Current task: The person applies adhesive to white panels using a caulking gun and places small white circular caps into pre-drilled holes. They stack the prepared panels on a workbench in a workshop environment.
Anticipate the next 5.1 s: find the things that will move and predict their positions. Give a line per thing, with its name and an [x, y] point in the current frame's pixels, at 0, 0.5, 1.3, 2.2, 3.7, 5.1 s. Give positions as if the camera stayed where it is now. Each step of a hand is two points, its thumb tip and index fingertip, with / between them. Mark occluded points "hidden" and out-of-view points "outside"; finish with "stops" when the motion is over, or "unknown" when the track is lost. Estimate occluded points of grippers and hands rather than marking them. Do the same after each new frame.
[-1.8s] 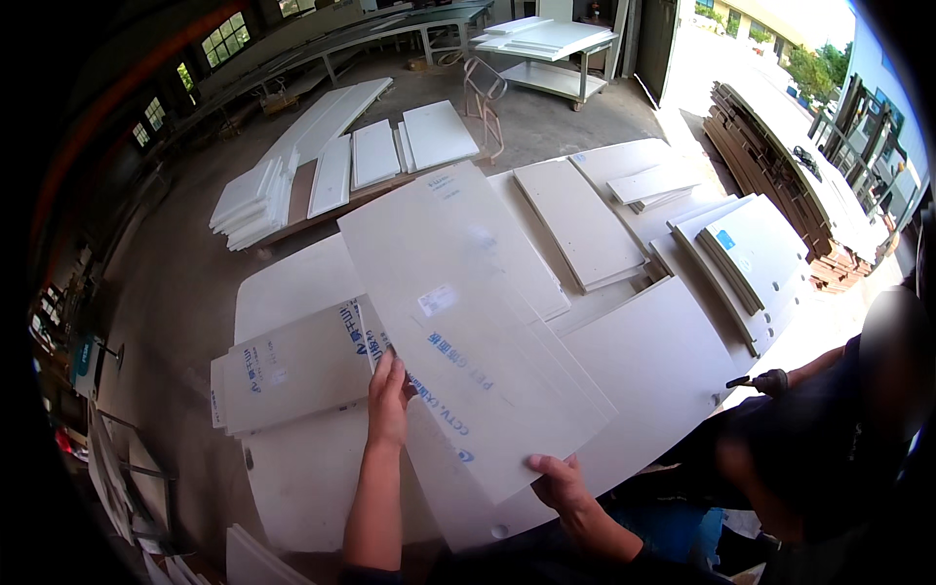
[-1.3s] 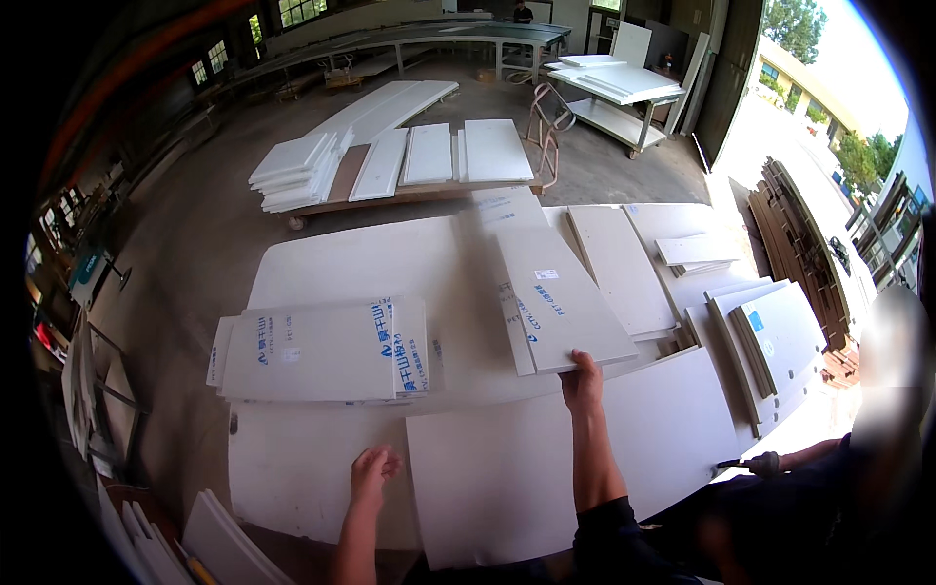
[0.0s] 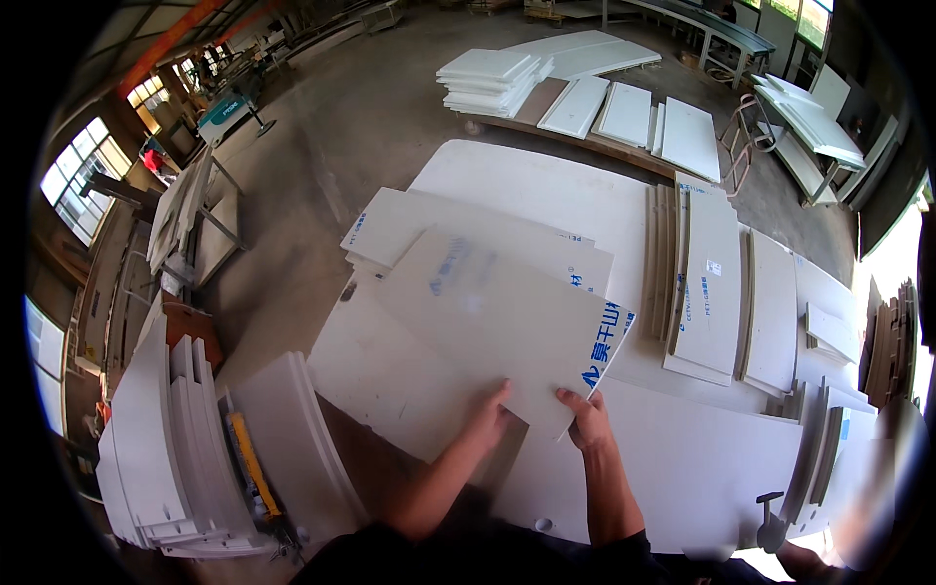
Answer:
white drilled panel with printed film: [497, 325] [497, 442] [676, 363] [719, 279] [719, 279] hidden
long white panel with printed film: [475, 230] [475, 230] [475, 230] [475, 265] [412, 383] [725, 339]
left hand: [497, 374]/[507, 369] [494, 319]/[509, 330] [534, 317]/[547, 310] [501, 321]/[502, 331] [435, 302]/[447, 309] [696, 370]/[697, 361]
right hand: [564, 393]/[561, 378] [595, 489]/[585, 467] [608, 500]/[616, 470] [672, 362]/[664, 358] [577, 474]/[579, 469] [708, 444]/[718, 425]

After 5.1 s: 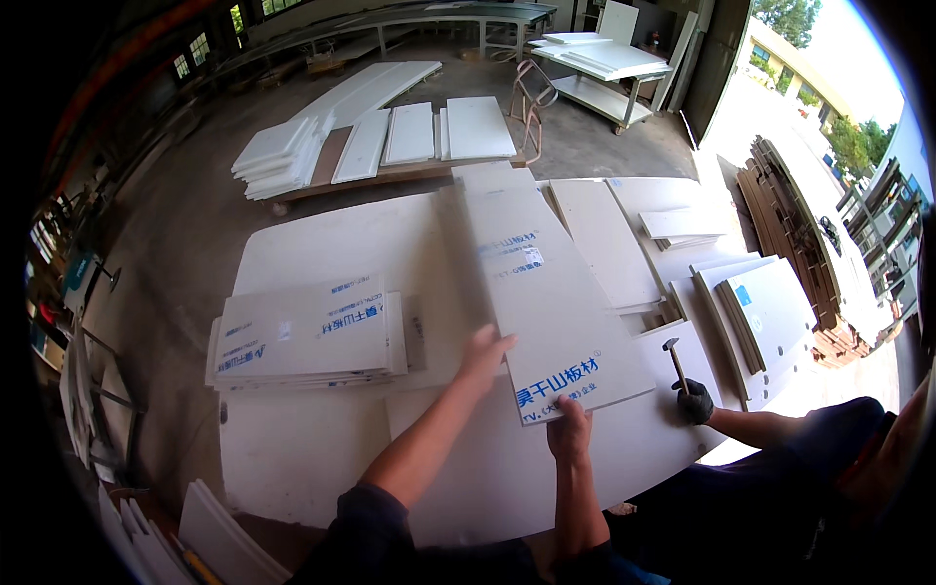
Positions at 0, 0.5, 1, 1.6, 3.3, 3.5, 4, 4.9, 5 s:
long white panel with printed film: [544, 292] [521, 232] stops
white panel with printed film: [300, 331] [300, 331] [297, 336] [275, 345] outside outside hidden outside outside
left hand: [513, 338]/[513, 330] [380, 365]/[386, 368] [343, 361]/[347, 369] [319, 376]/[323, 375] [507, 513]/[527, 519] outside outside outside outside
right hand: [562, 398]/[568, 375] [541, 315]/[545, 315] [418, 401]/[425, 385] [368, 356]/[371, 354] outside outside unknown

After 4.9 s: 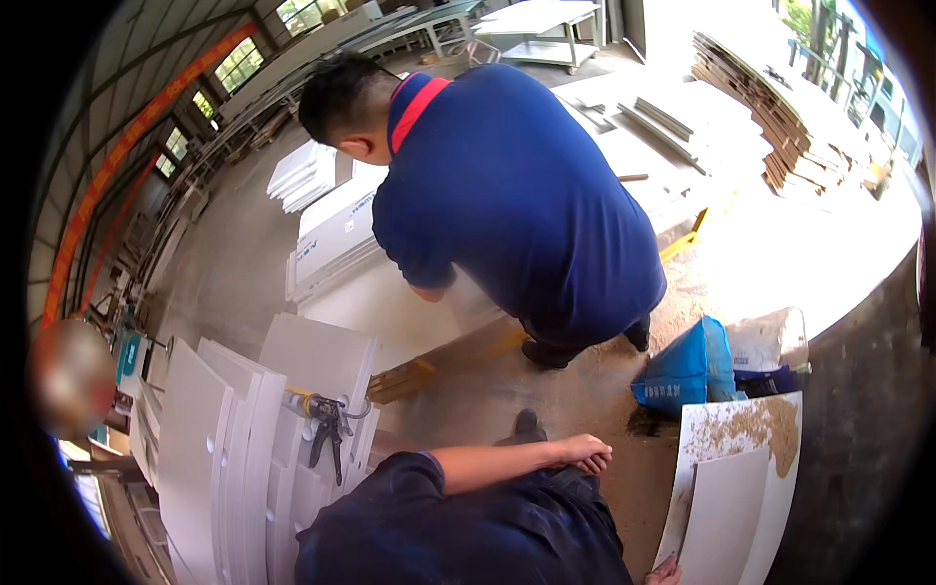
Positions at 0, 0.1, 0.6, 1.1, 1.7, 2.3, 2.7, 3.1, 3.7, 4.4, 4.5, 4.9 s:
white panel with blue sticker: hidden hidden hidden [278, 236] [278, 236] [278, 236] [278, 236] [324, 193] [340, 199] [354, 201] [352, 205] [355, 195]
left hand: [610, 453]/[597, 458] [620, 455]/[608, 466] [555, 405]/[567, 412] [364, 316]/[422, 324] [292, 297]/[303, 291] [302, 259]/[310, 262] [379, 238]/[388, 253] [403, 236]/[403, 265] [405, 249]/[412, 264] [400, 258]/[403, 264] [399, 260]/[400, 266] [393, 263]/[398, 266]
right hand: [677, 562]/[678, 559] [678, 534]/[678, 533] unknown

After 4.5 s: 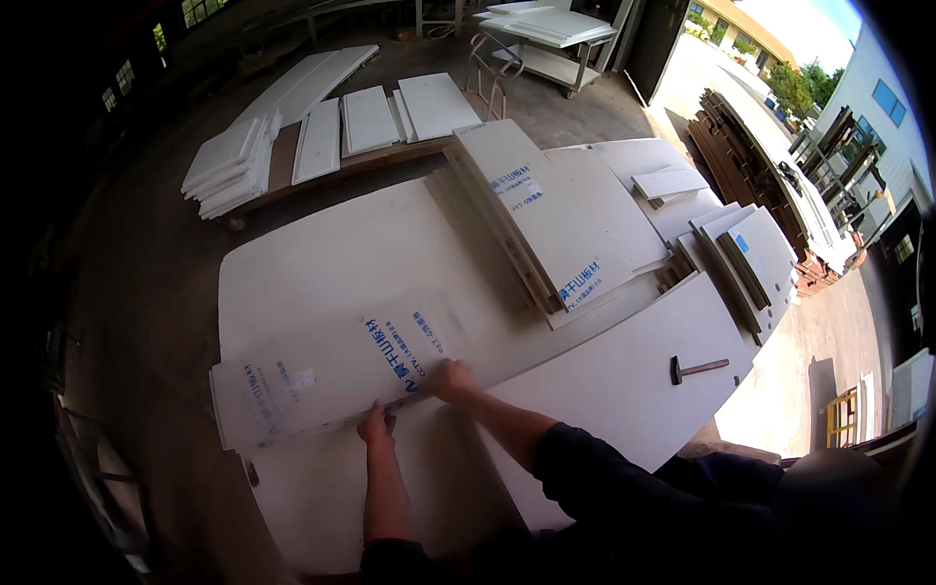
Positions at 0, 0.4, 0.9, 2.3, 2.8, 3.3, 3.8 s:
white panel with blue sticker: [322, 373] [332, 368] [318, 384] [431, 490] [599, 307] [606, 217] [553, 209]
left hand: [378, 402]/[377, 405] [371, 410]/[376, 409] [364, 419]/[367, 414] [345, 375]/[351, 378] [516, 278]/[509, 271] [530, 285]/[530, 281] [370, 397]/[367, 414]
right hand: [423, 390]/[448, 367] [432, 401]/[440, 393] [434, 378]/[441, 368] [557, 514]/[552, 490] [627, 446]/[622, 422] [639, 273]/[631, 270] [522, 373]/[516, 369]

